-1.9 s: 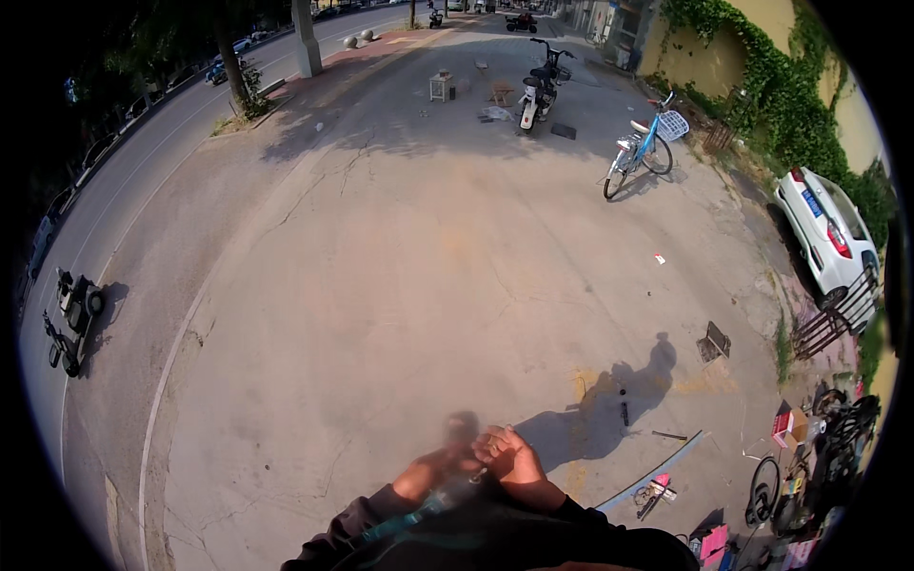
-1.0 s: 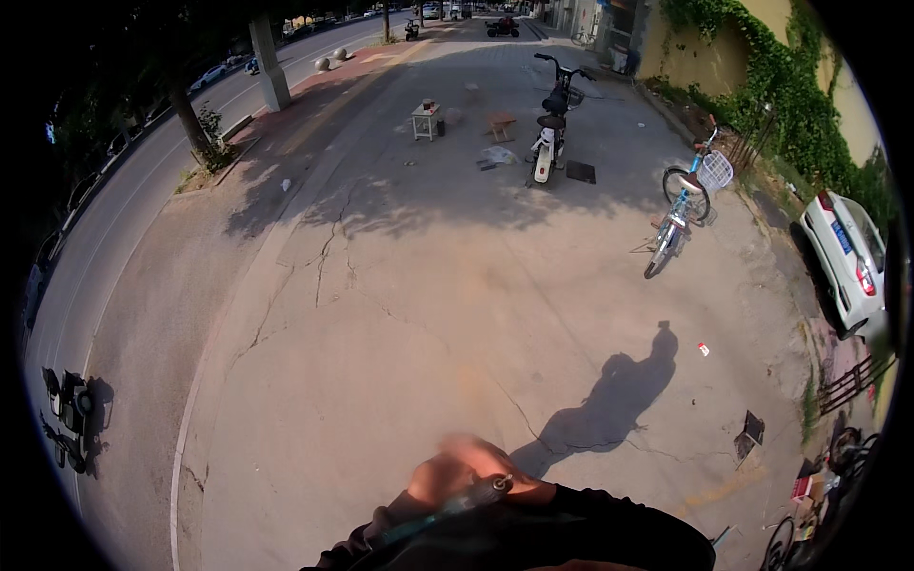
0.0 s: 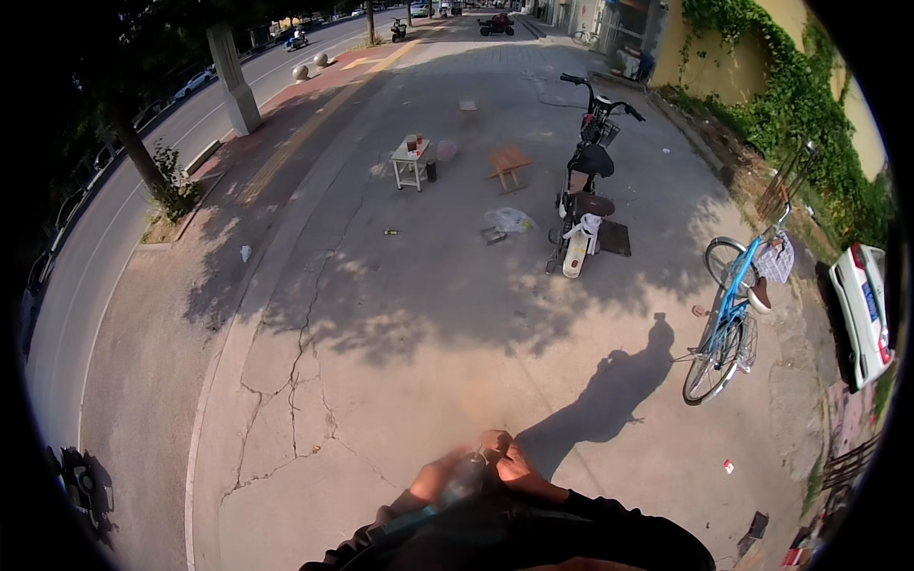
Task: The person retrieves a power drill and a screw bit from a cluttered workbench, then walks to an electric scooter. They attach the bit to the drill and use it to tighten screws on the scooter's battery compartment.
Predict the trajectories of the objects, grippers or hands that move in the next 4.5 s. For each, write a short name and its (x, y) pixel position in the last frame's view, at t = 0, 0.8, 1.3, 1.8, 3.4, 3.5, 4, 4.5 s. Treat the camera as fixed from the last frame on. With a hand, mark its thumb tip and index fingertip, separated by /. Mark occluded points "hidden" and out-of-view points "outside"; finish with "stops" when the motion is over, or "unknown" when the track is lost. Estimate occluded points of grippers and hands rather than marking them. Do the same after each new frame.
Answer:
teal cordless drill: (454, 488) (397, 246) (465, 141) (487, 118) (545, 158) (542, 168) (548, 187) (546, 174)
short battery cable with red terminal cap: hidden hidden hidden (460, 113) (550, 148) (548, 161) (541, 195) (536, 197)
left hand: (455, 458)/(467, 451) (403, 242)/(406, 249) (464, 140)/(470, 143) (463, 111)/(464, 115) (556, 142)/(554, 145) (550, 153)/(550, 157) (537, 186)/(540, 187) (536, 195)/(538, 198)
right hand: (481, 466)/(475, 454) (413, 234)/(398, 221) (462, 143)/(477, 137) (479, 115)/(481, 124) (545, 151)/(543, 155) (541, 161)/(540, 165) (547, 181)/(550, 188) (547, 171)/(551, 179)

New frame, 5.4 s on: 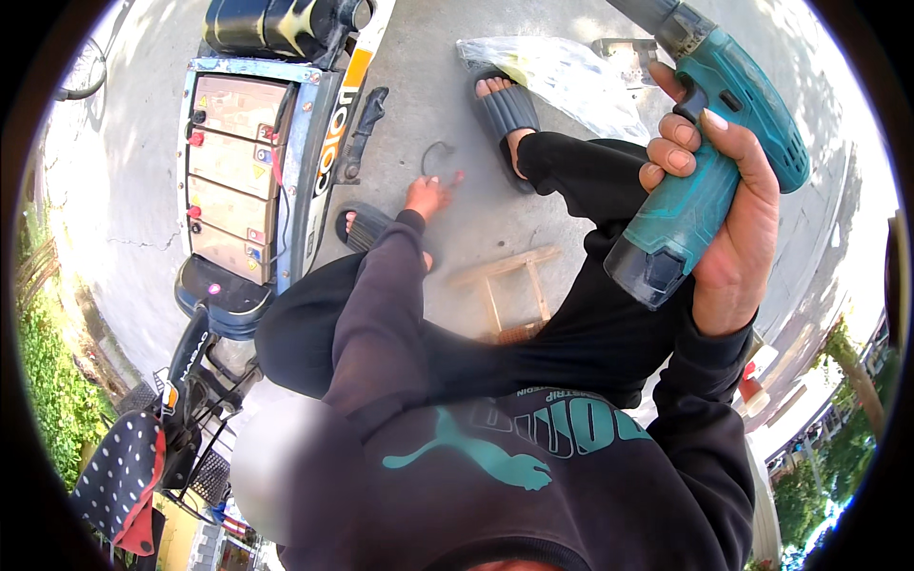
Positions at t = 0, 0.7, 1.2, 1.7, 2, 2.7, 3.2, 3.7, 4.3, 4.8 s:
teal cordless drill: (721, 121) (694, 219) (650, 261) (590, 237) (589, 242) (725, 244) (800, 193) (797, 159) (755, 185) (651, 161)
short battery cable with red terminal cap: (443, 160) (442, 171) (442, 171) (442, 171) (442, 171) (442, 171) (442, 171) (450, 180) (427, 275) (294, 366)
left hand: (434, 176)/(438, 178) (409, 133)/(426, 122) (179, 264)/(197, 230) (184, 275)/(197, 240) (174, 306)/(197, 252) (109, 493)/(43, 229) (426, 177)/(428, 161) (437, 172)/(436, 158) (434, 256)/(429, 219) (455, 341)/(507, 333)
right hand: (721, 121)/(657, 74) (685, 202)/(627, 145) (591, 343)/(539, 273) (530, 325)/(495, 258) (518, 304)/(497, 263) (665, 336)/(576, 271) (819, 193)/(800, 150) (817, 169)/(797, 122) (732, 219)/(676, 118) (516, 285)/(492, 135)

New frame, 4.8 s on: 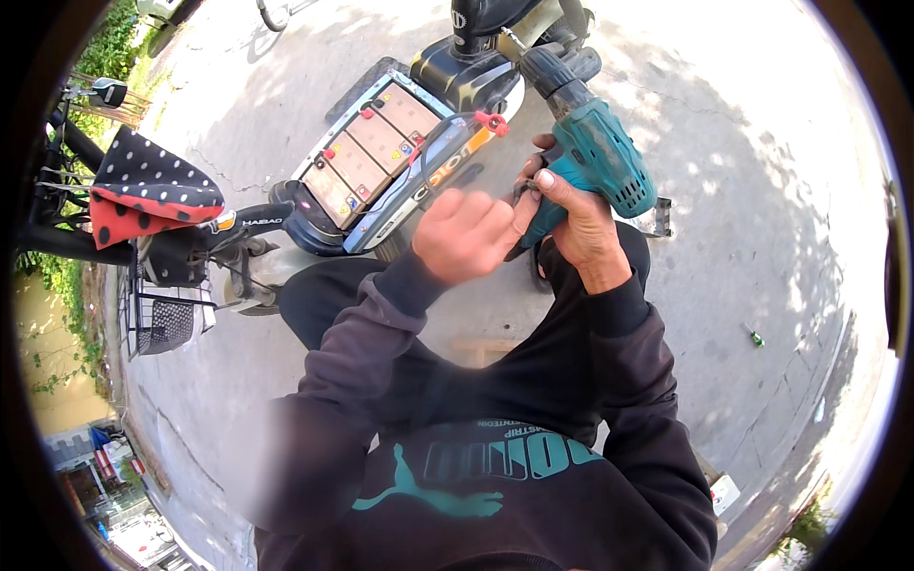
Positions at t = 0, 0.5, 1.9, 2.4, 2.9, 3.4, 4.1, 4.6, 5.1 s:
teal cordless drill: (593, 150) (578, 149) (571, 167) (578, 171) (580, 177) (564, 169) (539, 172) stops
short battery cable with red terminal cap: (468, 136) (454, 143) (504, 190) (506, 194) (505, 197) (498, 198) (487, 201) (486, 199) (496, 194)
left hand: (497, 217)/(530, 188) (490, 232)/(516, 202) (489, 196)/(489, 173) (490, 202)/(496, 180) (486, 214)/(490, 193) (487, 220)/(483, 192) (477, 214)/(474, 199) (481, 211)/(473, 198) (486, 203)/(480, 192)
right hand: (538, 177)/(544, 140) (525, 183)/(528, 144) (512, 203)/(513, 155) (514, 205)/(516, 152) (513, 210)/(517, 153) (505, 208)/(508, 158) (492, 214)/(494, 173) (494, 209)/(493, 181) (501, 203)/(500, 187)

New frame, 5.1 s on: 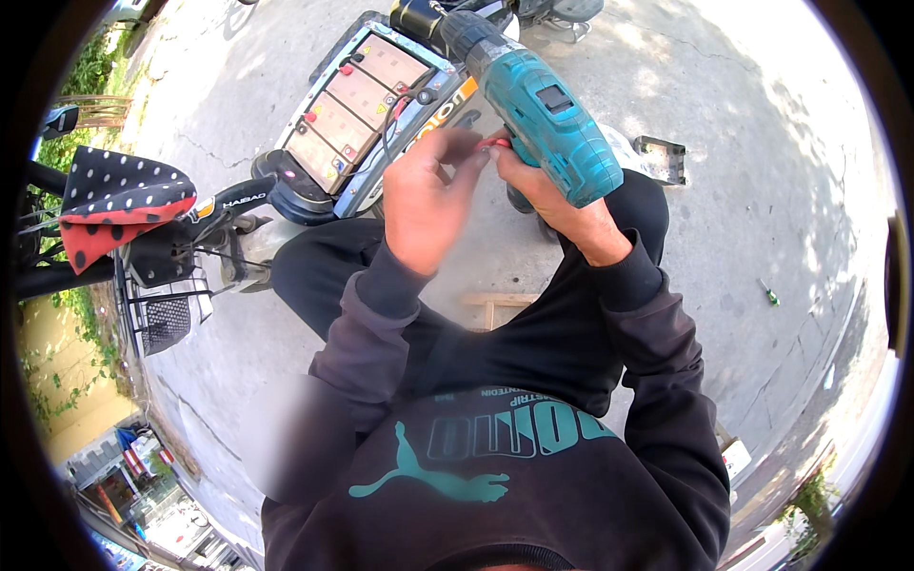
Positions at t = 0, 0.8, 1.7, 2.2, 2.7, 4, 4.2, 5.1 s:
teal cordless drill: (540, 117) (528, 119) (549, 110) (546, 107) (537, 110) (558, 117) (567, 144) (646, 150)
short battery cable with red terminal cap: (491, 143) (487, 146) (481, 154) (482, 152) (488, 156) (437, 154) (408, 138) (468, 172)
left hand: (481, 154)/(473, 141) (477, 153)/(482, 147) (465, 142)/(485, 144) (470, 152)/(486, 150) (488, 161)/(491, 159) (418, 132)/(412, 116) (383, 119)/(396, 105) (471, 204)/(468, 202)
right hand: (498, 152)/(496, 134) (492, 156)/(490, 137) (494, 155)/(498, 104) (498, 145)/(503, 105) (495, 148)/(497, 119) (520, 150)/(515, 113) (537, 179)/(521, 152) (621, 153)/(608, 149)

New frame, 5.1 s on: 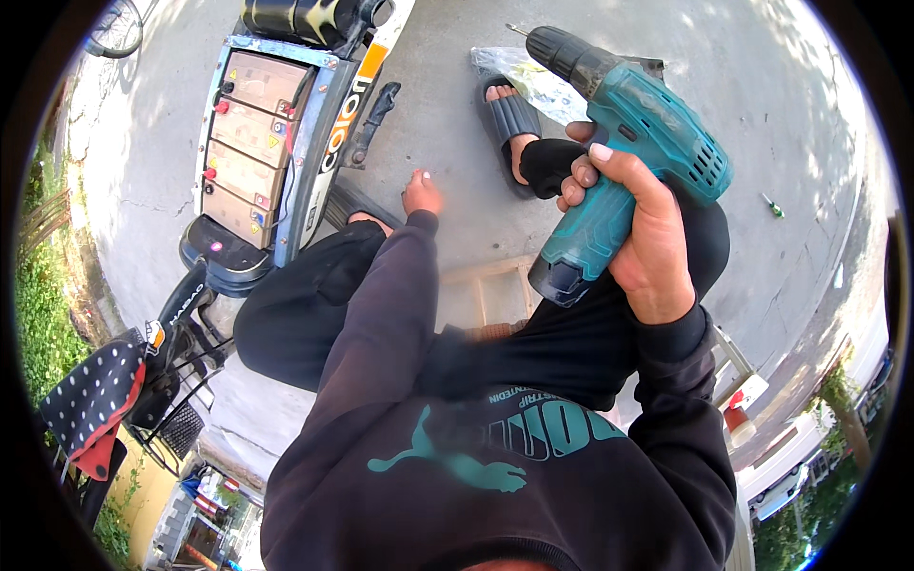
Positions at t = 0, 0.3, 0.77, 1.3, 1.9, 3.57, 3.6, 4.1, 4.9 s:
teal cordless drill: (638, 138) (600, 134) (544, 266) (401, 333) (457, 294) (477, 407) (477, 407) (516, 391) (539, 395)
short battery cable with red terminal cap: (407, 159) (424, 153) (358, 252) (339, 263) (319, 274) (334, 316) (335, 316) (334, 326) (360, 364)
left hand: (427, 176)/(423, 173) (422, 156)/(426, 149) (365, 277)/(366, 234) (401, 270)/(385, 229) (320, 299)/(327, 254) (308, 325)/(333, 304) (310, 325)/(333, 304) (327, 345)/(327, 310) (355, 381)/(349, 346)
right hand: (601, 150)/(579, 136) (554, 169)/(535, 137) (481, 295)/(480, 239) (321, 334)/(307, 265) (401, 319)/(394, 284) (469, 412)/(464, 418) (470, 412)/(465, 418) (479, 403)/(480, 385) (498, 420)/(497, 387)

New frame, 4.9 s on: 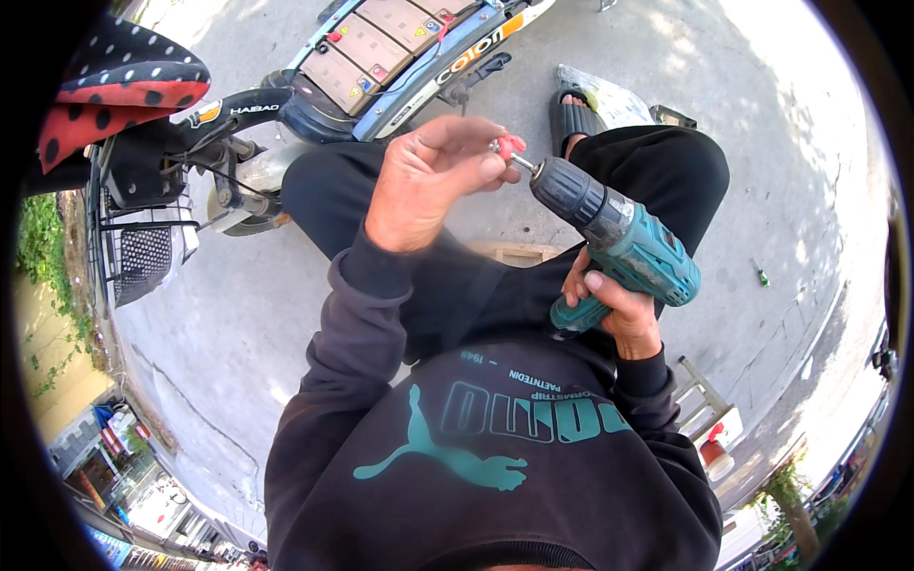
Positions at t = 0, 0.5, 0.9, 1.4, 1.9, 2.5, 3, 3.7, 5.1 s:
teal cordless drill: (631, 250) (632, 249) (619, 256) (610, 257) (615, 262) (622, 257) (628, 252) (639, 253) (590, 189)
short battery cable with red terminal cap: (507, 146) (517, 146) (502, 184) (510, 206) (509, 216) (515, 202) (516, 188) (515, 172) (521, 201)
left hand: (494, 160)/(500, 131) (504, 175)/(505, 134) (482, 193)/(508, 155) (511, 234)/(525, 163) (501, 229)/(519, 183) (527, 240)/(519, 169) (519, 202)/(512, 147) (496, 181)/(494, 141) (500, 211)/(507, 185)
right hand: (589, 277)/(582, 255) (597, 283)/(583, 264) (605, 300)/(577, 286) (614, 304)/(583, 303) (606, 311)/(580, 306) (611, 303)/(584, 296) (615, 294)/(589, 285) (610, 290)/(591, 266) (525, 215)/(542, 162)

